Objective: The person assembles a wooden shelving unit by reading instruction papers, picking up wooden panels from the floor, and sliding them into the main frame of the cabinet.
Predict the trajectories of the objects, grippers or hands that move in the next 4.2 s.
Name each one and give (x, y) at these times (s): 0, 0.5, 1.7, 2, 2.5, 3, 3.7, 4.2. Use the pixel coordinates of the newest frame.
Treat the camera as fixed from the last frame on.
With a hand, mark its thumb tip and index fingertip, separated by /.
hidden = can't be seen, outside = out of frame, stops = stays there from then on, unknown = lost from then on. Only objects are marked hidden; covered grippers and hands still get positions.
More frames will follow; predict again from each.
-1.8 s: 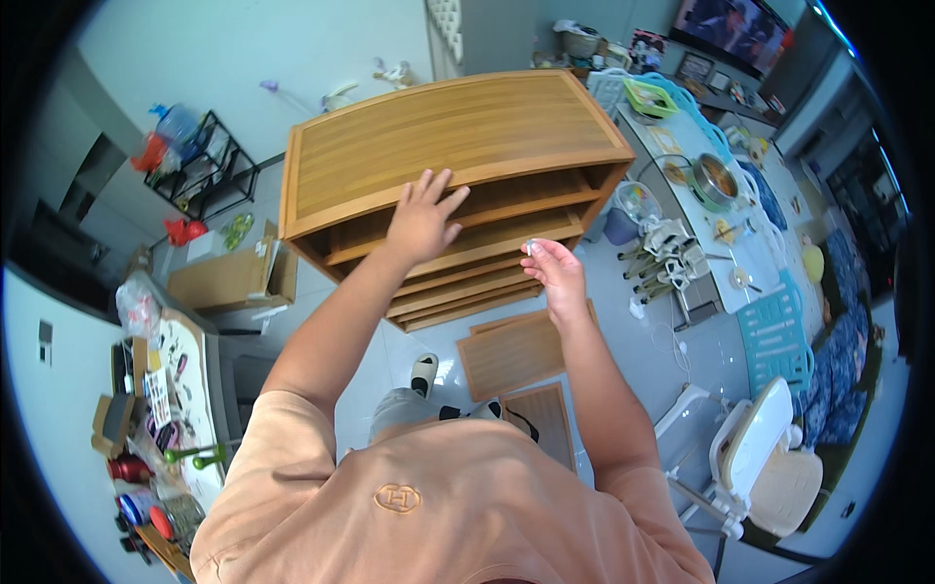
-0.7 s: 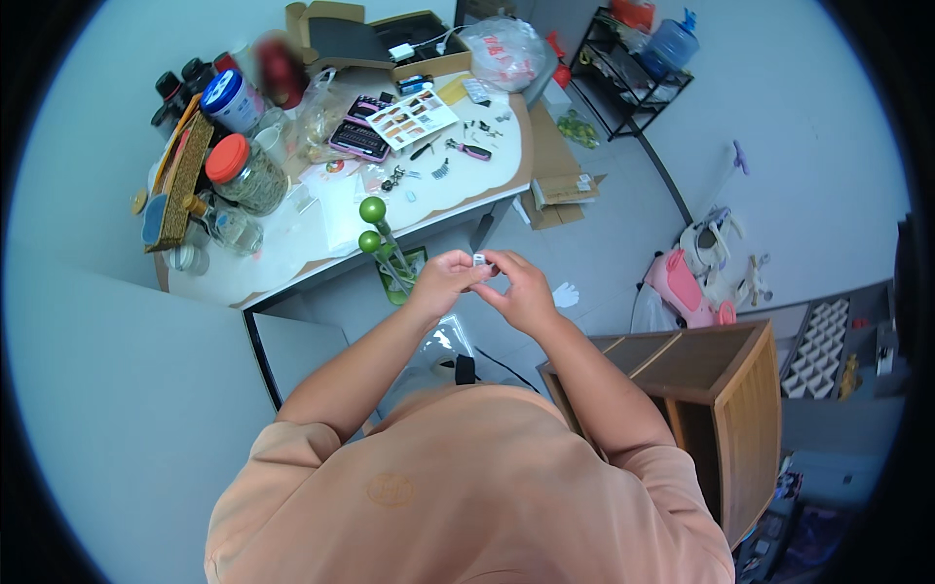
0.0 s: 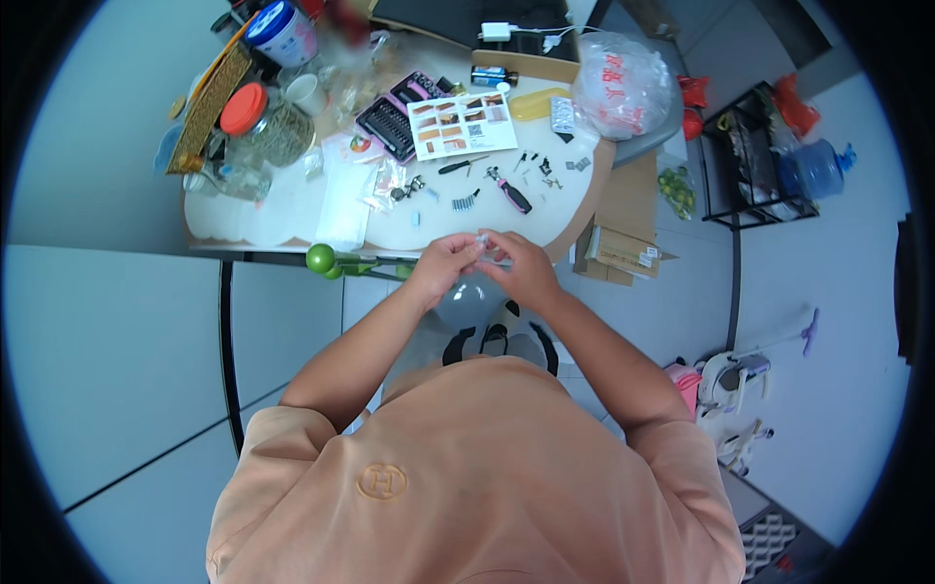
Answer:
small white plastic catch: (484, 241) (440, 215) hidden hidden hidden hidden hidden (447, 211)
small dark metal knob: (399, 193) (399, 193) (430, 192) (481, 167) (502, 152) (503, 169) (536, 192) (529, 210)
left hand: (480, 247)/(488, 251) (453, 227)/(442, 220) (421, 200)/(428, 194) (470, 178)/(473, 173) (500, 174)/(496, 153) (497, 188)/(492, 179) (462, 225)/(456, 204) (453, 230)/(446, 212)
right hand: (483, 269)/(485, 237) (498, 245)/(495, 225) (510, 207)/(503, 192) (492, 187)/(479, 158) (515, 165)/(495, 161) (512, 184)/(500, 173) (537, 204)/(538, 193) (530, 222)/(530, 209)

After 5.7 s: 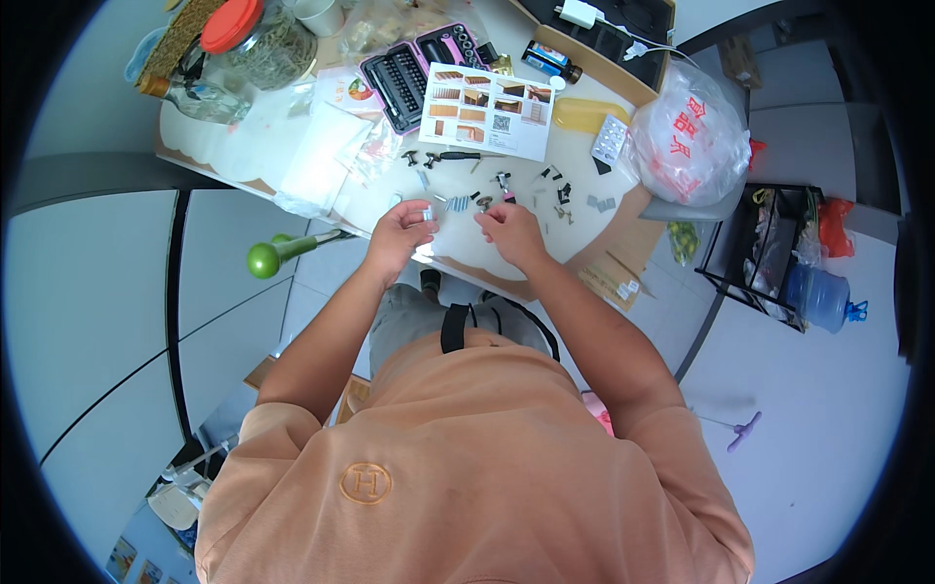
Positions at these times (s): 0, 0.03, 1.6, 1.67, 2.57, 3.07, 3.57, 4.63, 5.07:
printed instruction sheet: (486, 112) (486, 112) (544, 87) (546, 78) (614, 67) (610, 68) (610, 72) (602, 69) (602, 78)
left hand: (435, 226)/(432, 207) (432, 225)/(429, 207) (426, 91)/(452, 95) (440, 83)/(461, 85) (471, 48)/(502, 55) (471, 54)/(496, 55) (478, 56)/(503, 59) stops
right hand: (477, 219)/(481, 225) (480, 220)/(485, 226) (627, 149)/(625, 149) (636, 147)/(633, 146) (720, 170)/(706, 159) (714, 170)/(703, 160) (710, 173)/(697, 161) (706, 170)/(694, 160) (705, 175)/(691, 165)

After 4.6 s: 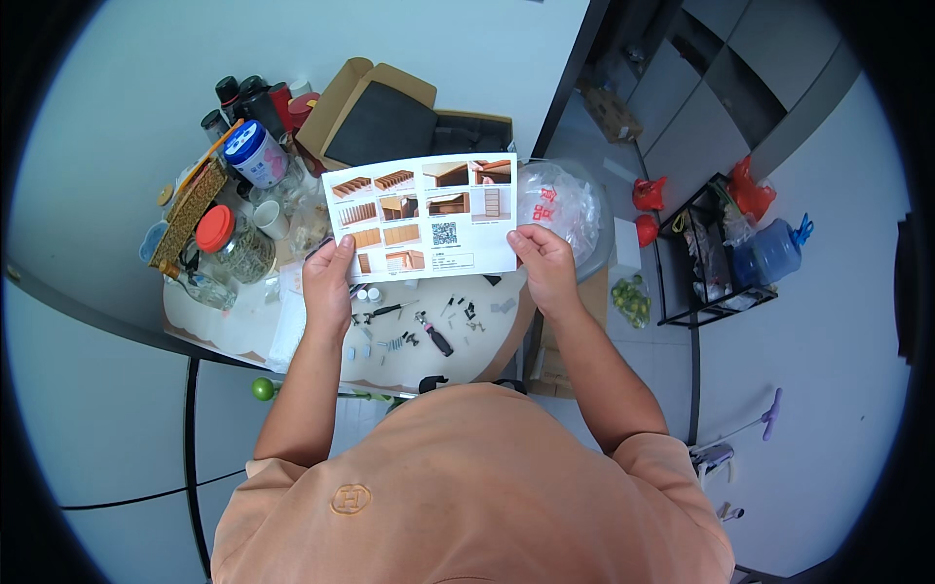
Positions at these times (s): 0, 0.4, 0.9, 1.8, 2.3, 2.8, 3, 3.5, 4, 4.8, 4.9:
printed instruction sheet: (422, 215) (423, 220) (425, 228) (422, 232) (423, 238) (408, 286) (392, 311) (355, 364) (286, 479) (286, 489) (293, 480)
left hand: (346, 238)/(363, 235) (346, 242)/(364, 238) (350, 250)/(366, 247) (347, 256)/(363, 251) (357, 264)/(372, 263) (361, 341)/(370, 334) (352, 376)/(360, 364) (329, 431)/(337, 416) (292, 530)/(295, 514) (296, 543)/(299, 526) (301, 537)/(304, 519)
right hand: (511, 236)/(505, 236) (512, 240)/(505, 240) (510, 246)/(504, 245) (504, 249)/(497, 249) (505, 242)/(497, 246) (486, 257)/(478, 262) (469, 272)/(461, 277) (421, 305)/(415, 311) (320, 422)/(320, 423) (317, 425)/(315, 425) (326, 415)/(324, 415)

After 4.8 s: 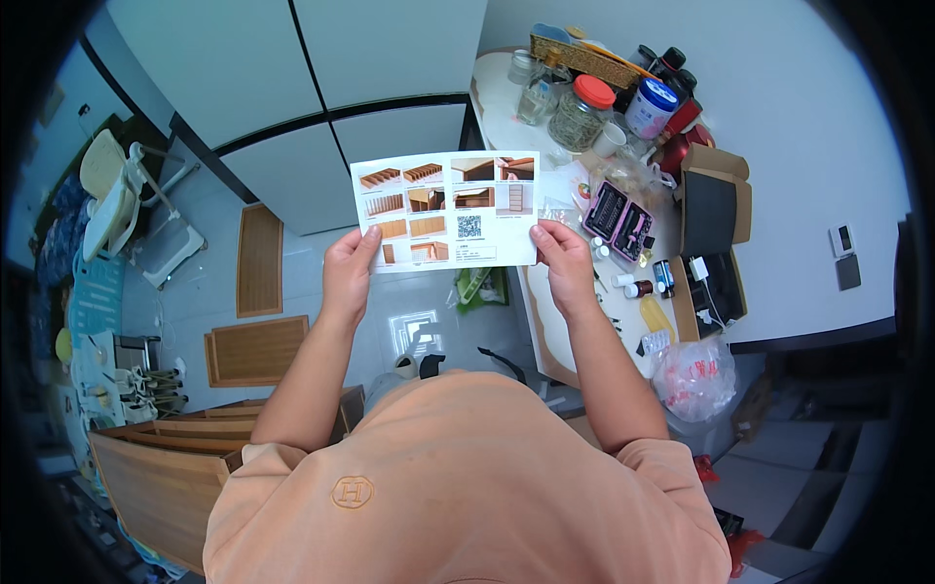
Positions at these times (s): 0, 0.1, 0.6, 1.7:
printed instruction sheet: (447, 209) (463, 215) (508, 217) (502, 209)
left hand: (375, 229)/(391, 230) (390, 232)/(405, 233) (433, 232)/(445, 232) (416, 213)/(432, 217)
right hand: (537, 229)/(527, 227) (548, 236)/(540, 235) (586, 245)/(577, 244) (584, 246)/(576, 244)

